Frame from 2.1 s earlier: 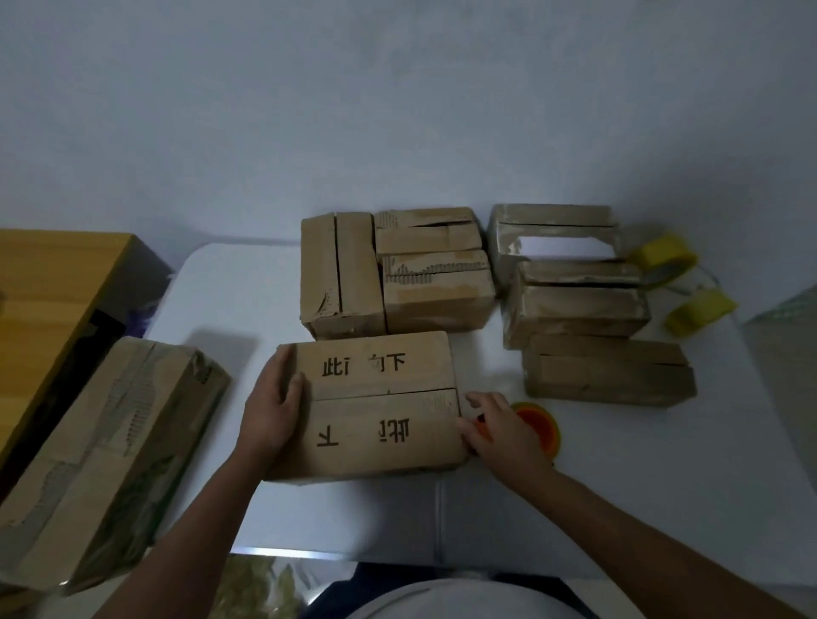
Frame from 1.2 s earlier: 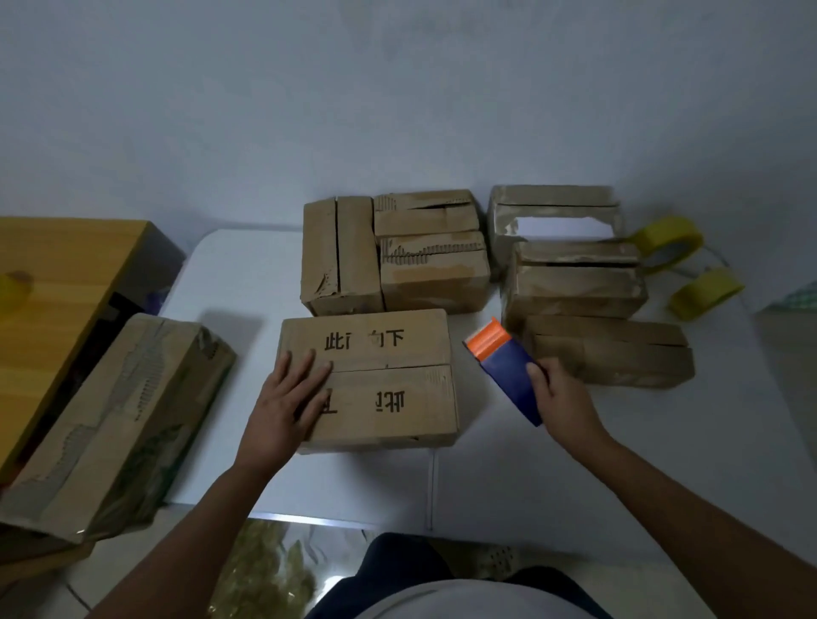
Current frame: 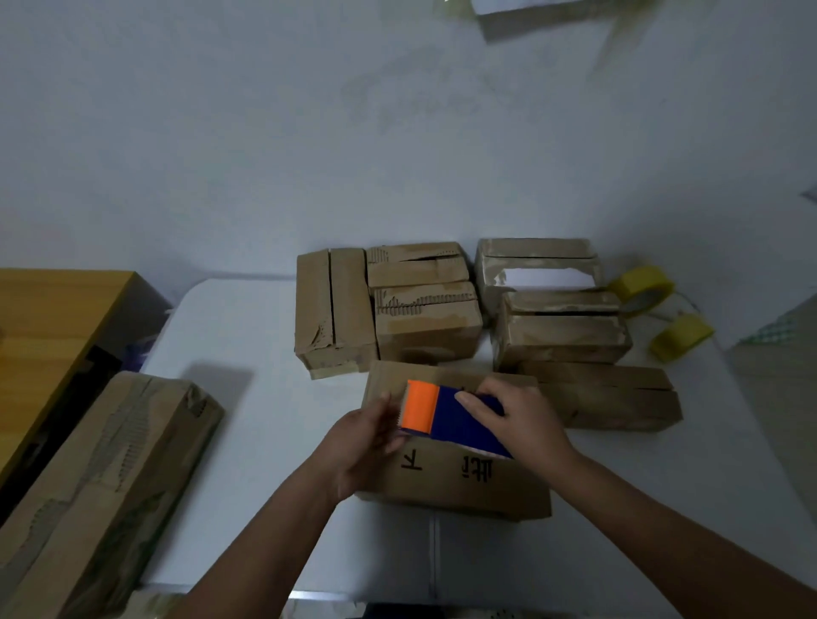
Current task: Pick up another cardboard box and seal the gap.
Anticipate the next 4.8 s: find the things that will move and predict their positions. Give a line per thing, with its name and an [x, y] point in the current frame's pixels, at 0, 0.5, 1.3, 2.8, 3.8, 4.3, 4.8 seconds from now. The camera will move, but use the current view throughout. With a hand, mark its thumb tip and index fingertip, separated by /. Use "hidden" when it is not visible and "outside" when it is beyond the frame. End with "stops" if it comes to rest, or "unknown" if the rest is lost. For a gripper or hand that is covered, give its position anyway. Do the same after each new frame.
cardboard box with Chinese characters: [449, 447] [449, 447] [449, 447] [449, 441] [461, 436] [396, 429] [393, 436]
orange and blue tape dispenser: [457, 417] [457, 421] [471, 419] [459, 414] [555, 437] [480, 443] [483, 452]
left hand: [389, 395]/[409, 412] [397, 406]/[415, 412] [326, 407]/[333, 408] [361, 407]/[368, 412] [388, 392]/[372, 365] [336, 377]/[327, 355] [399, 443]/[380, 409]
right hand: [463, 397]/[473, 406] [459, 395]/[472, 408] [458, 389]/[482, 397] [446, 384]/[475, 391] [532, 407]/[578, 427] [464, 411]/[498, 421] [470, 418]/[486, 421]

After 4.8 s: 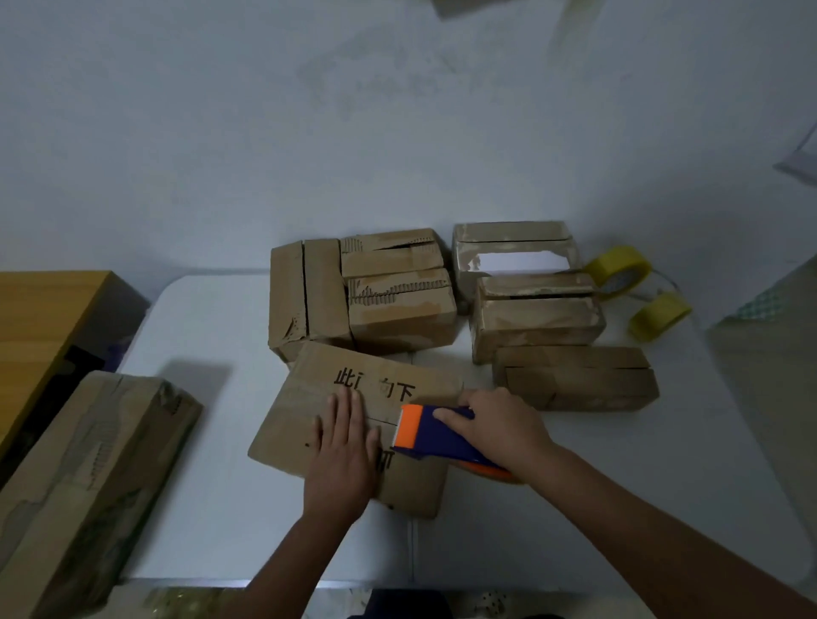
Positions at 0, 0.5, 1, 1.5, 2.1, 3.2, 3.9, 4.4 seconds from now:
cardboard box with Chinese characters: [357, 425] [370, 430] [374, 429] [358, 420] [375, 426] [366, 431] stops
orange and blue tape dispenser: [447, 438] [467, 441] [519, 451] [492, 466] [535, 489] [518, 463] [523, 472] [517, 486]
left hand: [369, 432]/[352, 399] [374, 432]/[352, 396] [374, 431]/[354, 393] [393, 442]/[379, 403] [408, 438]/[389, 394] [437, 478]/[417, 427] [413, 530]/[390, 453] [409, 528]/[394, 455]
right hand: [435, 404]/[455, 407] [458, 416]/[460, 424] [512, 430]/[504, 425] [493, 447]/[479, 441] [529, 466]/[516, 460] [513, 464]/[500, 422] [447, 484]/[430, 500] [499, 482]/[524, 481]

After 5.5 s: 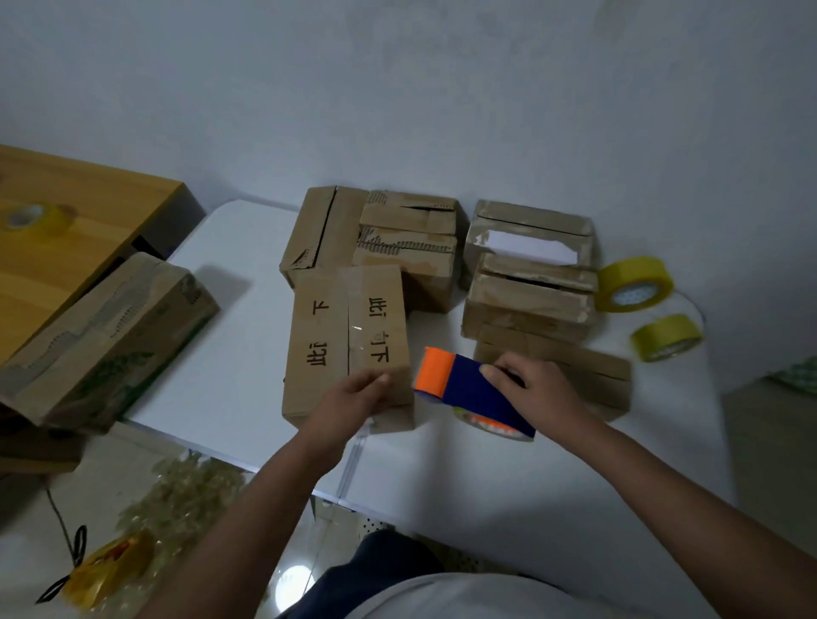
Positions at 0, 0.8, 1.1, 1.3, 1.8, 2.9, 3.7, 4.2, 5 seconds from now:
orange and blue tape dispenser: [475, 392] [448, 406] [451, 406] [466, 401] [457, 397] [467, 390] [430, 421] [431, 424] [443, 424]
left hand: [387, 377]/[399, 374] [381, 392]/[389, 400] [315, 388]/[321, 396] [284, 406]/[292, 415] [270, 397]/[273, 402] [256, 410]/[259, 421] [267, 387]/[244, 399] [266, 385]/[250, 397] [373, 396]/[379, 358]
right hand: [485, 365]/[489, 379] [444, 368]/[459, 379] [440, 379]/[455, 382] [453, 373]/[470, 380] [445, 370]/[469, 379] [453, 366]/[478, 368] [428, 399]/[451, 407] [430, 403]/[451, 411] [442, 403]/[462, 419]

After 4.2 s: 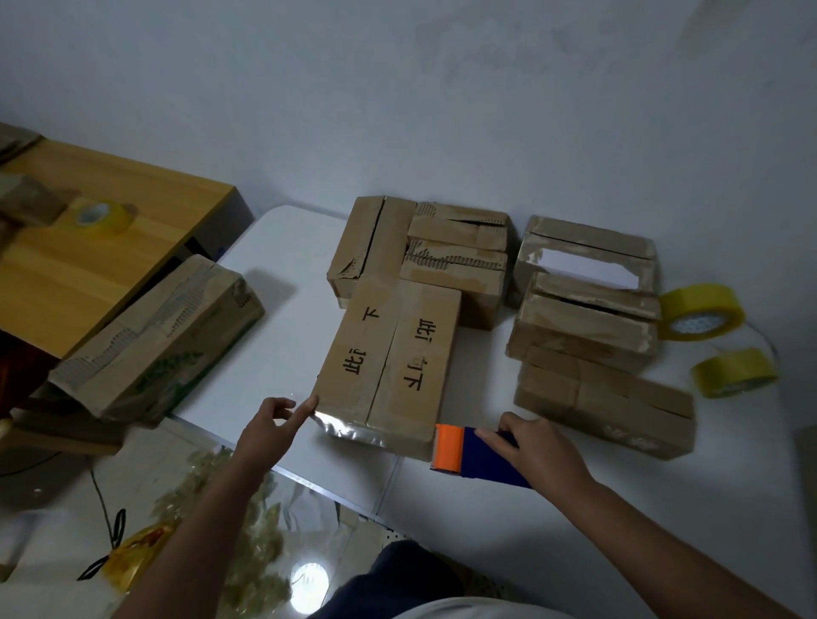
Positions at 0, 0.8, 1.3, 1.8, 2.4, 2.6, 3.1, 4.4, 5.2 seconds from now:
cardboard box with Chinese characters: [387, 366] [390, 359] [388, 364] [382, 362] [366, 378] [364, 377] [363, 375] [362, 372] [359, 368]
orange and blue tape dispenser: [485, 454] [497, 459] [523, 466] [535, 459] [499, 440] [536, 442] [529, 456] stops
left hand: [314, 396]/[295, 406] [420, 415]/[426, 377] [419, 416]/[425, 377] [433, 417]/[442, 399] [429, 421]/[437, 409] [424, 421]/[432, 410] [425, 419]/[434, 410] [416, 444]/[419, 395] [410, 453]/[417, 394]
right hand: [480, 429]/[501, 438] [494, 431]/[512, 448] [520, 440]/[538, 457] [533, 433]/[543, 429] [500, 418]/[511, 420] [535, 425]/[545, 420] [469, 428]/[458, 448] [476, 405]/[473, 405] [428, 395]/[424, 397]

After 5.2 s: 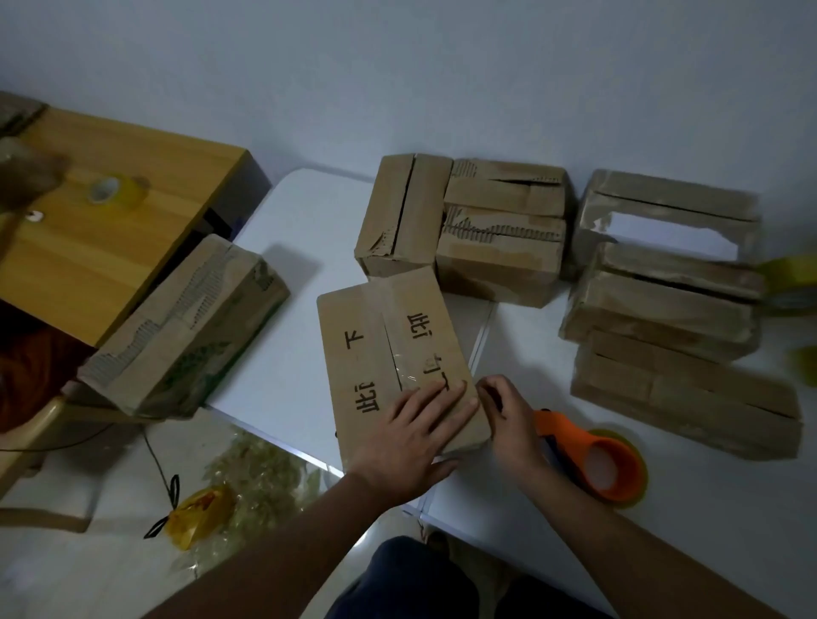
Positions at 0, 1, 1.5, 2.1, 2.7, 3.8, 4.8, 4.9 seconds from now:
left hand: [460, 460]/[466, 394] [461, 462]/[464, 392] [460, 467]/[465, 393] [289, 464]/[336, 462] [324, 468]/[331, 463] [316, 455]/[334, 451] [369, 466]/[334, 386] [356, 433]/[320, 372]
right hand: [476, 393]/[473, 396] [475, 405]/[472, 377] [472, 446]/[463, 371] [380, 479]/[364, 408] [390, 466]/[381, 404] [392, 465]/[383, 402] [381, 465]/[373, 404] [401, 425]/[401, 365]

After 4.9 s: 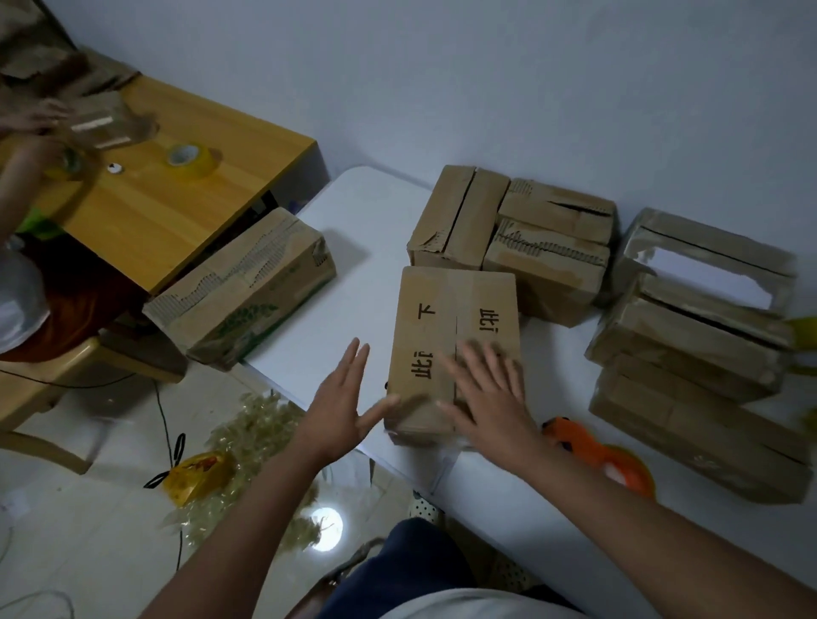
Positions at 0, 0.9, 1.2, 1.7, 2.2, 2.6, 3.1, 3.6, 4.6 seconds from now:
cardboard box with Chinese characters: [453, 354] [418, 363] [415, 364] [443, 363] [445, 359] [475, 343] [487, 347] stops
orange and blue tape dispenser: [600, 459] [600, 459] [600, 459] [589, 461] [603, 460] [608, 418] [618, 429] [620, 441] [620, 433]
left hand: [398, 397]/[368, 341] [426, 430]/[442, 367] [440, 400]/[442, 360] [457, 397]/[467, 356] [464, 450]/[480, 401] [471, 428]/[497, 386] [533, 367]/[550, 390] [532, 394]/[548, 407] [422, 377]/[423, 388]
right hand: [439, 397]/[445, 346] [498, 352]/[515, 326] [493, 364]/[500, 346] [581, 451]/[592, 462] [568, 463]/[578, 466] [634, 417]/[623, 418] [634, 407]/[636, 421] [630, 405]/[632, 421] [611, 395]/[625, 408]

